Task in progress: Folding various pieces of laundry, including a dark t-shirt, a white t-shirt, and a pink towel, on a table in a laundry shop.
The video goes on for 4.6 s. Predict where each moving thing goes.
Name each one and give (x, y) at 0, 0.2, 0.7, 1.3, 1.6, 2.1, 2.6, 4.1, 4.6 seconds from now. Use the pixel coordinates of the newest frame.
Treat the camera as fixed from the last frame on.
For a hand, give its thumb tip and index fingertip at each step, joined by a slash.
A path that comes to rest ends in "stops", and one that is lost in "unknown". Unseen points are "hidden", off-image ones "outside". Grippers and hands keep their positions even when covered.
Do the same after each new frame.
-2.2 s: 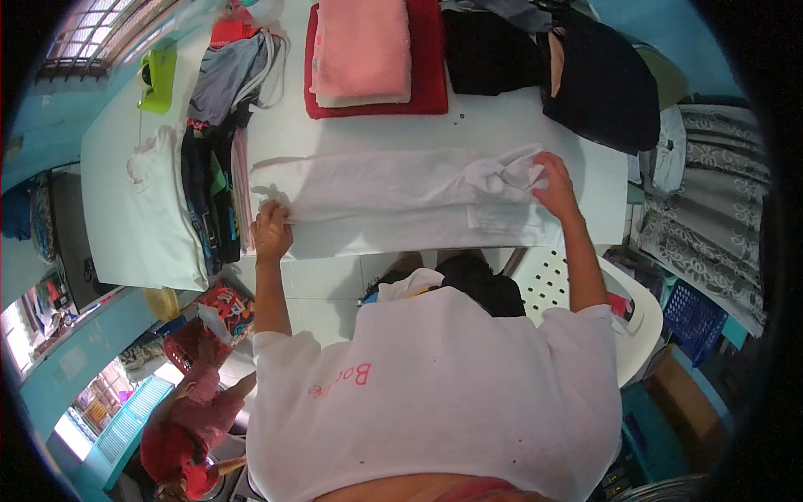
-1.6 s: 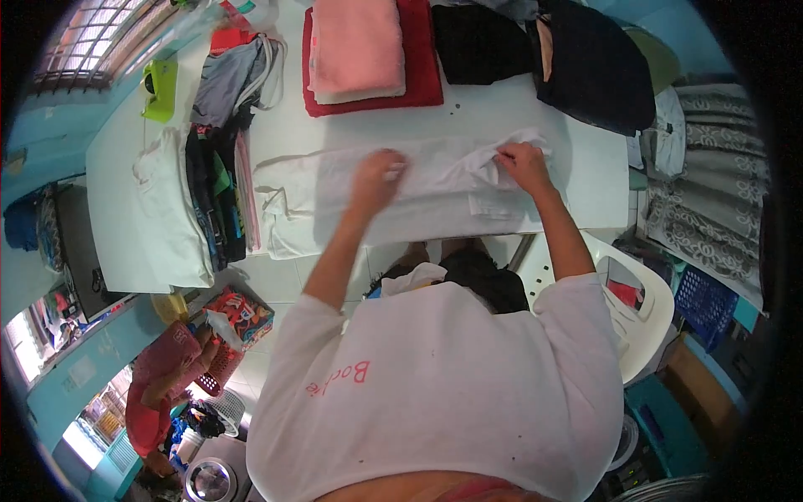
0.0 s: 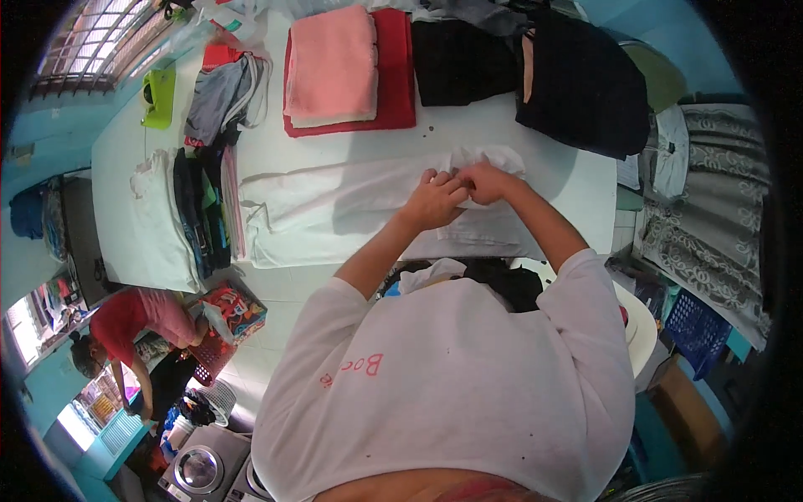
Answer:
white t-shirt: (386, 210) (387, 211) (389, 211) (383, 201) (377, 207) (379, 195) (370, 189) (379, 213) (387, 210)
left hand: (456, 208)/(460, 196) (451, 198)/(454, 184) (456, 191)/(456, 175) (361, 151)/(354, 141) (304, 222)/(293, 202) (257, 206)/(253, 200) (236, 170)/(230, 164) (260, 253)/(256, 248) (274, 259)/(271, 250)
right hand: (468, 191)/(463, 186) (485, 179)/(478, 172) (511, 127)/(508, 110) (507, 102)/(509, 84) (506, 101)/(512, 81) (517, 63)/(525, 51) (527, 76)/(530, 72) (517, 280)/(522, 271) (503, 288)/(507, 275)

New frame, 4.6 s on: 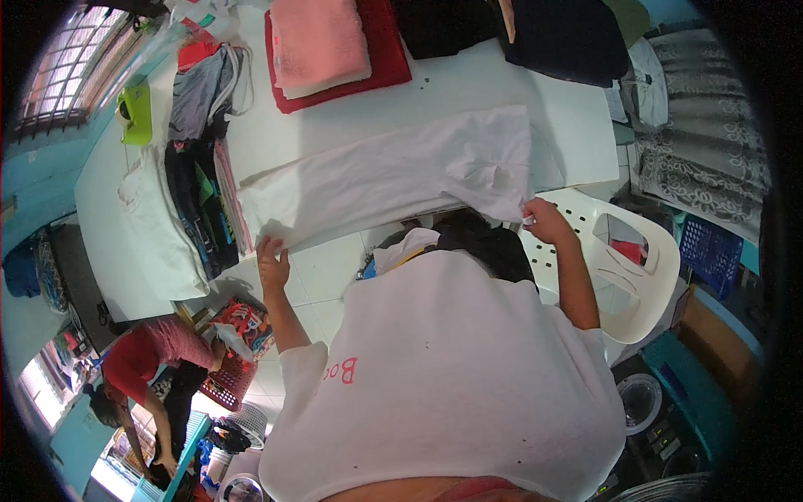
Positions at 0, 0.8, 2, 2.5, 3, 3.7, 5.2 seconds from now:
white t-shirt: (395, 172) (441, 150) (435, 150) (417, 169) (409, 174) (402, 174) (401, 174)
left hand: (283, 251)/(278, 242) (475, 78)/(460, 57) (447, 85)/(438, 71) (520, 215)/(528, 193) (511, 223)/(529, 206) (528, 189)/(519, 162) (460, 166)/(448, 152)
right hand: (528, 229)/(529, 215) (524, 94)/(533, 78) (536, 91)/(528, 85) (535, 106)/(544, 109) (543, 118)/(550, 116) (521, 203)/(521, 174) (520, 142)/(521, 142)

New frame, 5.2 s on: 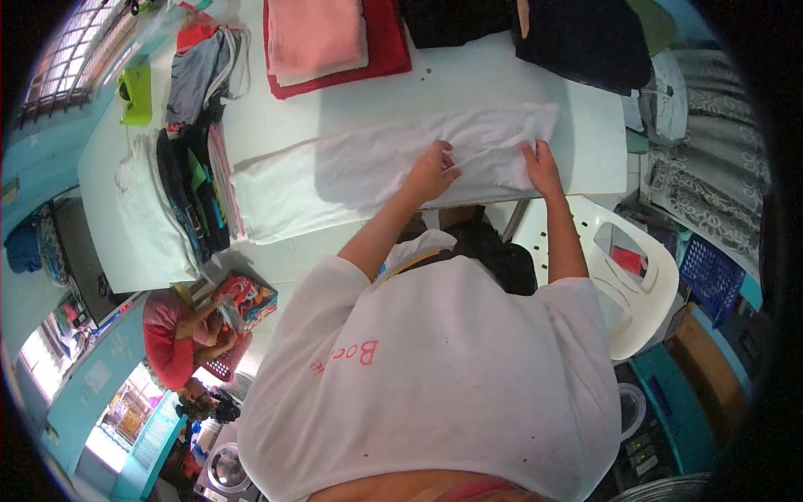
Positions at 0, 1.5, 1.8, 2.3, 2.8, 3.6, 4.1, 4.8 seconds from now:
white t-shirt: (397, 166) (378, 168) (379, 165) (387, 167) (393, 162) (398, 166) (393, 167) (374, 167)
left hand: (457, 163)/(447, 147) (245, 206)/(239, 211) (233, 210)/(225, 214) (261, 203)/(247, 198) (466, 154)/(467, 146) (453, 154)/(440, 143) (452, 160)/(444, 144) (277, 189)/(248, 188)
right hand: (524, 143)/(527, 142) (533, 127)/(539, 132) (540, 134)/(542, 135) (533, 143)/(530, 141) (523, 148)/(521, 148) (522, 137)/(522, 149) (515, 127)/(530, 126) (479, 160)/(499, 129)

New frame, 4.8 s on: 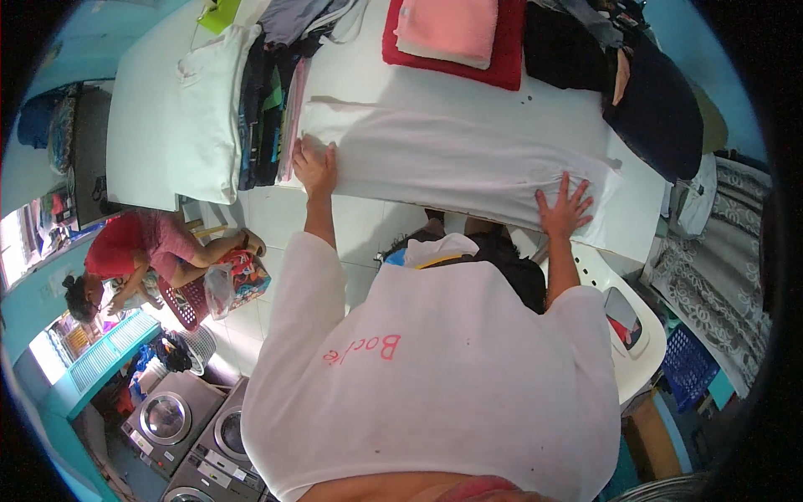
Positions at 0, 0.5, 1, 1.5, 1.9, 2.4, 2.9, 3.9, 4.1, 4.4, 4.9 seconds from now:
white t-shirt: (445, 163) (477, 170) (495, 173) (493, 176) (557, 182) (565, 181) (556, 183) (345, 151) (209, 153) (161, 139) (188, 137)
left hand: (338, 148)/(308, 136) (392, 151)/(378, 131) (433, 169)/(420, 148) (385, 154)/(367, 145) (502, 209)/(504, 182) (526, 192)/(528, 157) (518, 190)/(499, 147) (367, 218)/(317, 181) (271, 219)/(237, 200) (208, 171)/(174, 175) (226, 169)/(192, 174)

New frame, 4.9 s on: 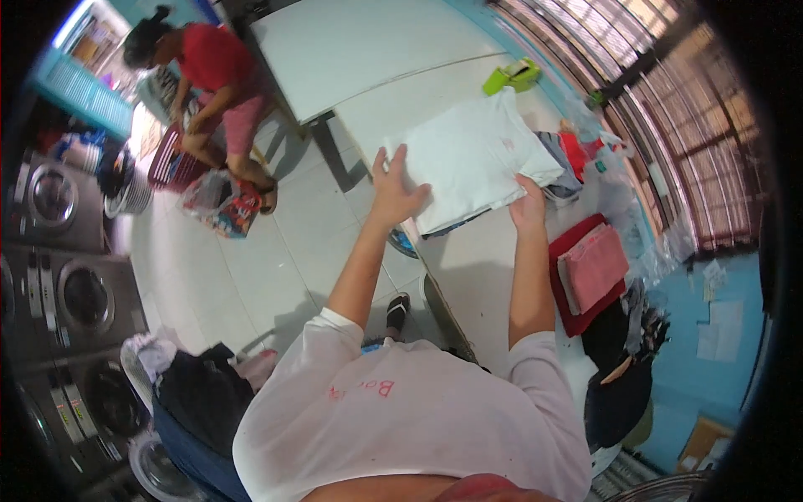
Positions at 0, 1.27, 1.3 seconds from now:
white t-shirt: (470, 157) outside outside
left hand: (423, 189)/(397, 150) (291, 460)/(278, 460) (291, 461)/(278, 460)
right hand: (519, 178)/(522, 162) (281, 494)/(266, 481) (273, 483)/(261, 469)

